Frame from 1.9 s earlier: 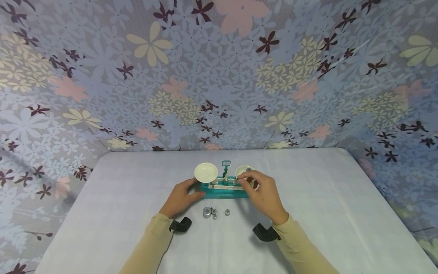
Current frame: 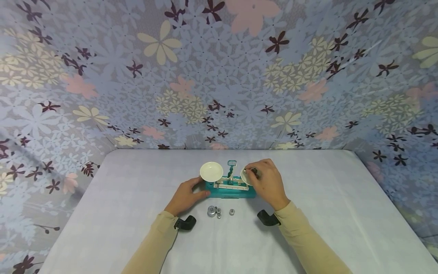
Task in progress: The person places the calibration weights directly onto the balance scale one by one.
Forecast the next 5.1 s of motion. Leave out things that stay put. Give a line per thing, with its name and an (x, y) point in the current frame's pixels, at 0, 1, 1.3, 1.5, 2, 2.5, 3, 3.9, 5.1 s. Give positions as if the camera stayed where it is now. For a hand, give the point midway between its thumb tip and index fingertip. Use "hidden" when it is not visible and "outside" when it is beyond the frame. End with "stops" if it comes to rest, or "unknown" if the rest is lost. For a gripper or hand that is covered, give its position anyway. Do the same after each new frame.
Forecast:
right hand: (251, 169) (251, 169) (252, 169) (253, 169) (254, 172) (250, 183) (244, 193) (237, 204) (234, 209)

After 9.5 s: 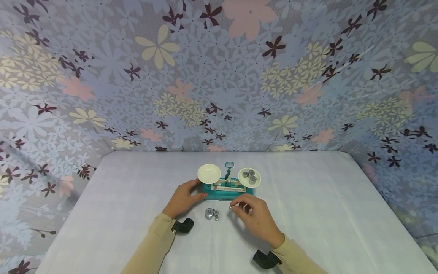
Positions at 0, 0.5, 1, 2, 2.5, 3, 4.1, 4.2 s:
small silver calibration weight: (230, 208) (233, 203) (236, 198) (241, 190) (243, 186) (244, 184) stops
right hand: (236, 205) (239, 200) (241, 197) (246, 190) (249, 186) (249, 183) stops

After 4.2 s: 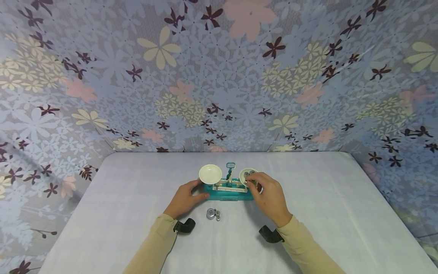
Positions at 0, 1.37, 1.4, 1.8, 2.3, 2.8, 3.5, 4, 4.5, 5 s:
right hand: (251, 181) (251, 179) (251, 179) (248, 181) (239, 184) (229, 190) (219, 199) (218, 202) (216, 206) (214, 209)

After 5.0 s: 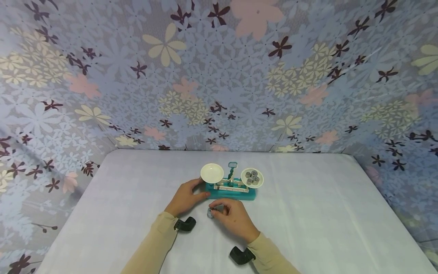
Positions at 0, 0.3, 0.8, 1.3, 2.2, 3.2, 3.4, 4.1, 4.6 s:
large silver calibration weight: (211, 213) (211, 213) (211, 213) (210, 213) (210, 211) (208, 206) (207, 202) (205, 191) (206, 186)
right hand: (215, 208) (215, 209) (215, 209) (215, 210) (215, 207) (213, 204) (212, 199) (210, 188) (210, 184)

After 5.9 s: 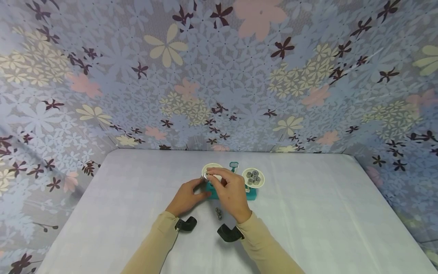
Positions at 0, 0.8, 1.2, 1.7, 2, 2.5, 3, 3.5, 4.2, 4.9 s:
right hand: (213, 173) (212, 167) (213, 166) (214, 165) (215, 165) (215, 164) (216, 164) (219, 172) (220, 188) (220, 199)

